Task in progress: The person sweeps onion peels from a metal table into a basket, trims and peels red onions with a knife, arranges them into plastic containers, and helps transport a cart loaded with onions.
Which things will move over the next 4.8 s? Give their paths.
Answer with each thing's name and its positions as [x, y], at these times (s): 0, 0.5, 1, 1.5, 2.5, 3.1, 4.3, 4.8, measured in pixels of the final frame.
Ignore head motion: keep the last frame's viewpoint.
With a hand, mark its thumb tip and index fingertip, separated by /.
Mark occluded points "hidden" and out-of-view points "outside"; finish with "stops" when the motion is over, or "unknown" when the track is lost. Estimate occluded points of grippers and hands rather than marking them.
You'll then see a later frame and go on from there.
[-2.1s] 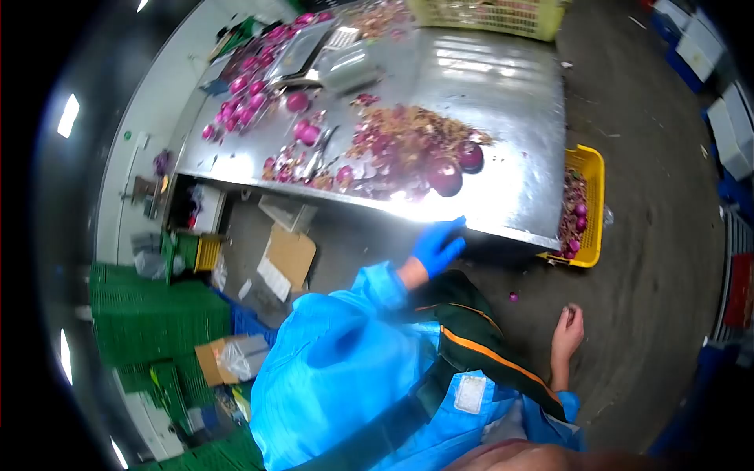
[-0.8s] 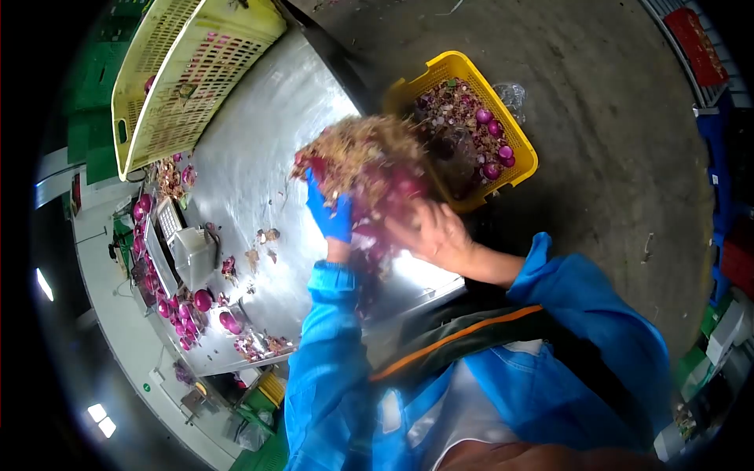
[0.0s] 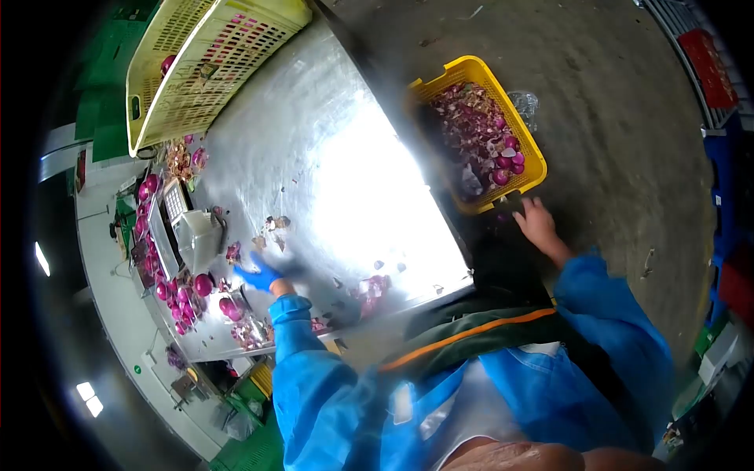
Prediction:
pale yellow plastic crate: [210, 65] [210, 65] [210, 65] [210, 65] [221, 24] [252, 108] [293, 162] [293, 162]
red onion: hidden hidden hidden hidden hidden hidden [170, 197] [177, 255]
left hand: [251, 254]/[234, 265] [369, 152]/[346, 124] [329, 281]/[296, 283] [459, 241]/[431, 203] [262, 324]/[259, 313] [219, 341]/[217, 332] [192, 212]/[195, 197] [250, 143]/[253, 130]
right hand: [515, 216]/[523, 200] [520, 250]/[528, 239] [552, 244]/[558, 243] [561, 190]/[562, 184] [177, 82]/[177, 65] [191, 242]/[182, 240] [248, 321]/[250, 317] [256, 306]/[258, 298]

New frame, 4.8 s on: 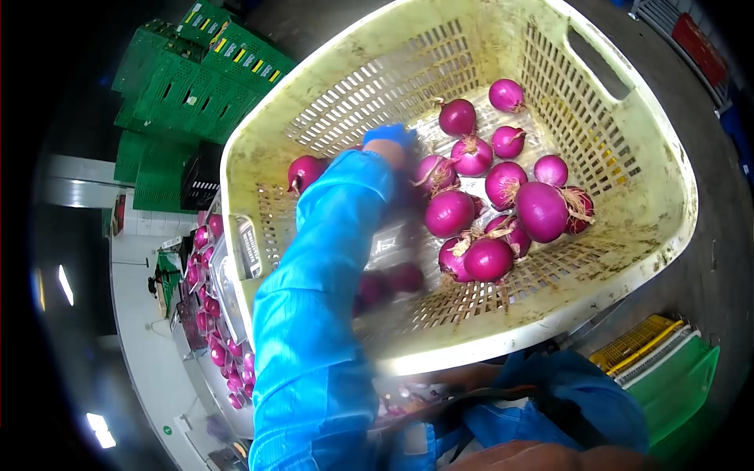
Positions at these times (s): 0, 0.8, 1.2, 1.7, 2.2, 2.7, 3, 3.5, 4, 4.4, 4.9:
curved knife: hidden [433, 368] [370, 412] [422, 374] [386, 398] [427, 360] [397, 379] [383, 404] [414, 400] [386, 375] [397, 390]
red onion: [326, 274] [340, 409] [371, 398] [372, 419] [367, 388] [364, 387] [387, 381] [379, 399] [380, 392] [388, 393] [381, 386]
left hand: [416, 152]/[412, 141] [297, 445]/[337, 400] [338, 420]/[358, 389] [332, 429]/[367, 412] [368, 419]/[343, 377] [363, 420]/[343, 375] [376, 420]/[359, 372] [375, 426]/[365, 390] [387, 420]/[354, 381] [368, 415]/[371, 378] [386, 413]/[360, 374]
right hand: [407, 366]/[406, 356] [437, 377]/[433, 366] [393, 419]/[380, 416] [431, 388]/[422, 382] [405, 405]/[391, 398] [440, 373]/[430, 364] [388, 406]/[387, 378] [403, 408]/[385, 401] [402, 406]/[398, 392] [388, 400]/[387, 378] [414, 393]/[400, 382]

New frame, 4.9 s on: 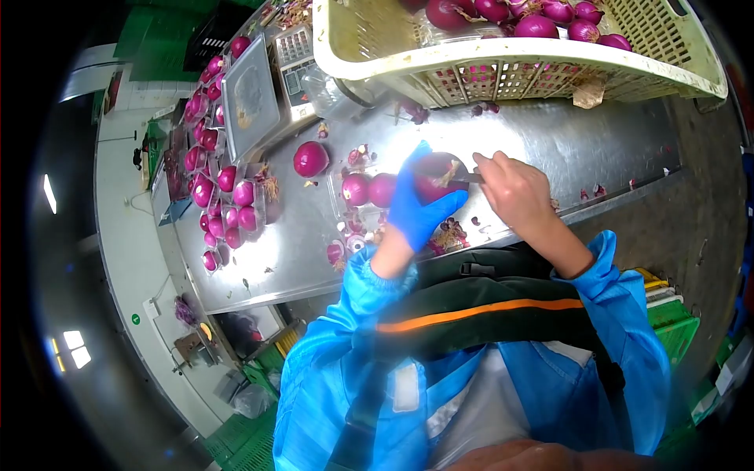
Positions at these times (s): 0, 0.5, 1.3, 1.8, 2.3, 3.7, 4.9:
curved knife: [467, 178] [466, 177] [329, 178] [401, 176] [304, 227] [438, 164] [479, 153]
red onion: [439, 179] [451, 201] [356, 179] [354, 186] [280, 255] [246, 261] [246, 261]
clear plastic container: [365, 191] [365, 191] [370, 198] [366, 199] [293, 253] [252, 272] [252, 272]
red onion: [310, 159] [310, 159] [310, 159] [310, 159] [310, 159] [310, 159] [410, 196]
clear plastic container: hidden hidden hidden hidden [302, 104] [323, 90] [429, 193]
left hand: [458, 197]/[425, 149] [439, 222]/[418, 170] [361, 215]/[358, 195] [340, 189]/[342, 175] [274, 265]/[277, 260] [333, 115]/[329, 115] [409, 209]/[408, 164]
right hand: [489, 183]/[481, 159] [458, 197]/[450, 190] [354, 198]/[342, 170] [402, 197]/[409, 185] [314, 239]/[312, 234] [427, 190]/[423, 187] [466, 173]/[462, 173]

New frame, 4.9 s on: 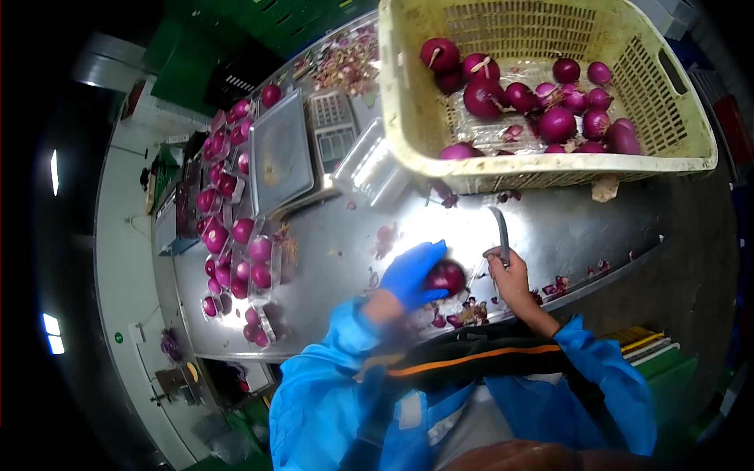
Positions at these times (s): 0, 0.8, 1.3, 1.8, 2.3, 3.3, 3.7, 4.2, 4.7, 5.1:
curved knife: [503, 238] [553, 243] [633, 224] [569, 256] [578, 241] [578, 248] [550, 268] [578, 245] [566, 245] [516, 236]
red onion: [438, 54] [447, 65] [608, 170] [551, 258] [535, 254] [548, 246] [533, 264] [532, 259] [516, 256] [496, 262]
left hand: [441, 289]/[445, 249] [454, 53]/[436, 40] [625, 193]/[607, 127] [558, 272]/[557, 229] [544, 271]/[538, 220] [556, 289]/[541, 209] [544, 282]/[533, 231] [547, 287]/[527, 224] [528, 282]/[503, 224] [451, 273]/[443, 245]
right hand: [491, 257]/[487, 256] [553, 245]/[553, 241] [621, 234]/[611, 220] [575, 277]/[586, 267] [586, 262]/[589, 245] [578, 250]/[555, 264] [567, 275]/[571, 262] [566, 271]/[576, 240] [556, 270]/[563, 248] [500, 275]/[506, 235]

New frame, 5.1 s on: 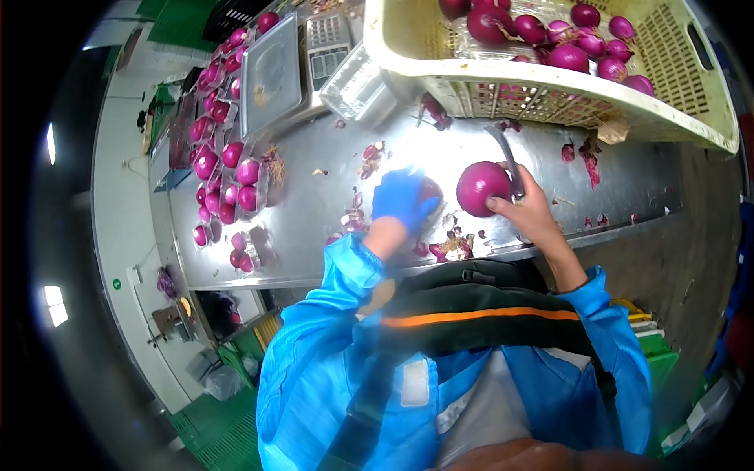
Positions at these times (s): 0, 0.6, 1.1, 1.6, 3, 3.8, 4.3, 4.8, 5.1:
curved knife: [509, 162] [467, 152] [399, 168] [397, 163] [521, 174] [579, 176] [593, 175] [582, 169] [543, 183]
red onion: [424, 197] [424, 197] [310, 209] [269, 189] stops
clear plastic container: [430, 194] [428, 192] [315, 193] [274, 176] stops
red onion: [484, 188] [443, 170] [321, 172] [272, 160] stops
large red onion: [489, 24] [489, 24] [489, 24] [489, 24] [489, 24] outside [549, 130] [539, 212] [521, 174]
left hand: [436, 197]/[429, 165] [398, 194]/[400, 183] [295, 205]/[299, 197] [284, 175]/[277, 161] outside outside [547, 111]/[554, 98] [538, 207]/[573, 162] [526, 175]/[532, 150]
right hand: [486, 202]/[499, 162] [469, 172]/[471, 163] [400, 191]/[402, 184] [394, 187]/[395, 188] [519, 186]/[516, 183] [573, 180]/[568, 175] [609, 201]/[623, 173] [592, 188]/[595, 170] [566, 211]/[573, 188]

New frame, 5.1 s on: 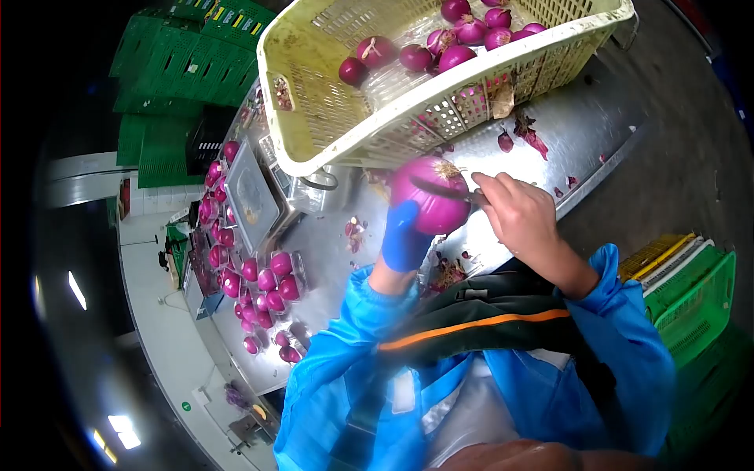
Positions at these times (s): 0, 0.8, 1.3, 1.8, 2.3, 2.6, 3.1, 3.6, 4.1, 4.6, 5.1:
curved knife: [450, 192] [496, 182] [460, 219] [471, 210] [459, 208] [486, 187] [449, 212] [409, 231] [405, 217] [414, 214] [383, 222]
large red onion: [430, 195] [459, 189] [437, 221] [436, 221] [434, 206] [418, 209] [413, 237] [252, 214] [251, 212] [257, 203] [307, 237]
left hand: [411, 200]/[432, 170] [445, 221]/[431, 174] [433, 237]/[426, 186] [446, 245]/[417, 186] [453, 228]/[409, 182] [445, 227]/[386, 175] [389, 249]/[408, 210] [268, 209]/[239, 210] [238, 207]/[212, 209] [272, 205]/[242, 195] [279, 234]/[304, 217]
right hand: [489, 202]/[478, 180] [479, 204]/[481, 159] [491, 220]/[478, 200] [490, 223]/[484, 200] [489, 217]/[479, 192] [505, 200]/[501, 179] [441, 221]/[433, 224] [409, 251]/[408, 242] [408, 233]/[408, 229] [416, 231]/[418, 228] [383, 242]/[380, 221]

